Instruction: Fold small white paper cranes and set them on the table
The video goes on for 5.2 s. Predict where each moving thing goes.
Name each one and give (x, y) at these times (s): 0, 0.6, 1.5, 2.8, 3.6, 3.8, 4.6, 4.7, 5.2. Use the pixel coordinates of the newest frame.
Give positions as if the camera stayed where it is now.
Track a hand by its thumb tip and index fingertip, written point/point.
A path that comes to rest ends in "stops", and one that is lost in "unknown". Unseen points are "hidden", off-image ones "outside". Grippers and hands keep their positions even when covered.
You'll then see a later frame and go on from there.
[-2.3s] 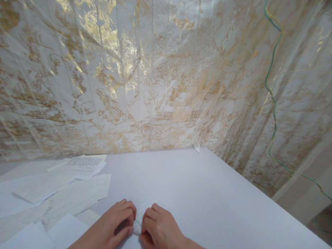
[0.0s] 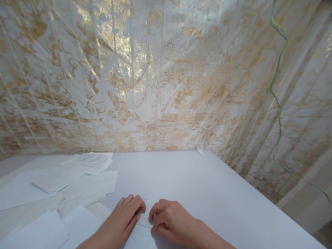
small white folded origami paper: (145, 220) (141, 216) (136, 207) (136, 205) (141, 199) (144, 200) (146, 213) (144, 212) (141, 210)
right hand: (161, 225)/(152, 238) (150, 224)/(143, 217) (143, 208)/(142, 211) (144, 206)/(143, 211) (144, 198)/(146, 206) (143, 198)/(144, 208) (145, 208)/(148, 206) (147, 209)/(149, 206) (147, 205)/(146, 201)

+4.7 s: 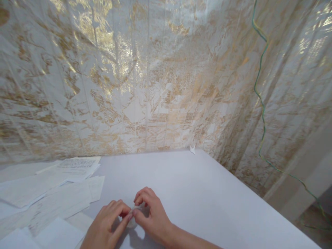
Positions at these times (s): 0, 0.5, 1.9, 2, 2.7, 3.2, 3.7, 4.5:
small white folded origami paper: (133, 219) (129, 217) (136, 222) (136, 222) (135, 221) (132, 221) (132, 226) (130, 221)
left hand: (134, 214)/(128, 225) (127, 205)/(125, 212) (131, 218)/(134, 224) (132, 215)/(134, 222) (132, 211)/(134, 213) (133, 206)/(133, 210) (136, 207)/(133, 209) (135, 203)/(133, 205)
right hand: (136, 215)/(137, 213) (136, 211)/(135, 207) (146, 215)/(137, 211) (147, 214)/(137, 211) (140, 208)/(137, 211) (137, 209)/(136, 209) (135, 214)/(136, 210) (137, 211)/(139, 209)

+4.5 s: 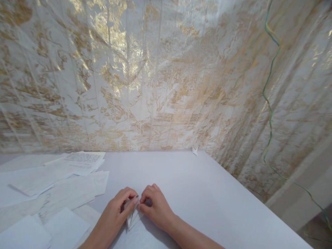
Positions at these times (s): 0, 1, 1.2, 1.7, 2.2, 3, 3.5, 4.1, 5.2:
small white folded origami paper: (133, 217) (135, 211) (137, 211) (139, 212) (137, 210) (133, 208) (132, 208) (133, 208) (133, 217)
left hand: (138, 199)/(136, 202) (145, 208)/(141, 202) (145, 209)/(142, 204) (145, 213)/(143, 209) (145, 211)/(143, 209) (141, 199)/(136, 210) (140, 198)/(135, 212) (139, 198)/(136, 213) unknown
right hand: (139, 208)/(142, 206) (140, 209)/(134, 203) (142, 207)/(134, 205) (143, 207)/(134, 206) (142, 206)/(135, 212) (137, 201)/(141, 203) (141, 193)/(149, 206) (142, 194)/(146, 203) (133, 222)/(139, 196)

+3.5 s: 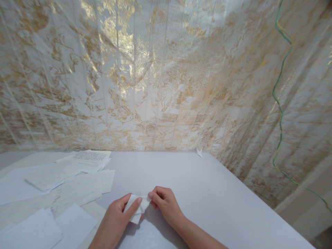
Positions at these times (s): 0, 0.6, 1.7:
small white folded origami paper: (137, 207) (139, 207) (138, 216)
right hand: (147, 192)/(153, 205) (147, 193)/(150, 202) (138, 220)/(143, 195)

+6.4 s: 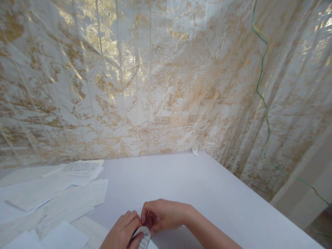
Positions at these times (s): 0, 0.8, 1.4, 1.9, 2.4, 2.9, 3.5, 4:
small white folded origami paper: (144, 237) (137, 240) (137, 234) (136, 239) (134, 228) (133, 216) (138, 218) (137, 214)
left hand: (142, 232)/(142, 234) (140, 228)/(140, 235) (144, 225)/(142, 233) (141, 219)/(140, 234) (133, 210)/(133, 200) (137, 217)/(141, 218) (140, 220)/(145, 211) (138, 213)/(143, 216)
right hand: (152, 239)/(143, 228) (142, 245)/(143, 229) (139, 240)/(143, 228) (140, 243)/(145, 230) (140, 223)/(145, 218) (139, 220)/(135, 211) (140, 216)/(132, 220) (135, 211)/(131, 209)

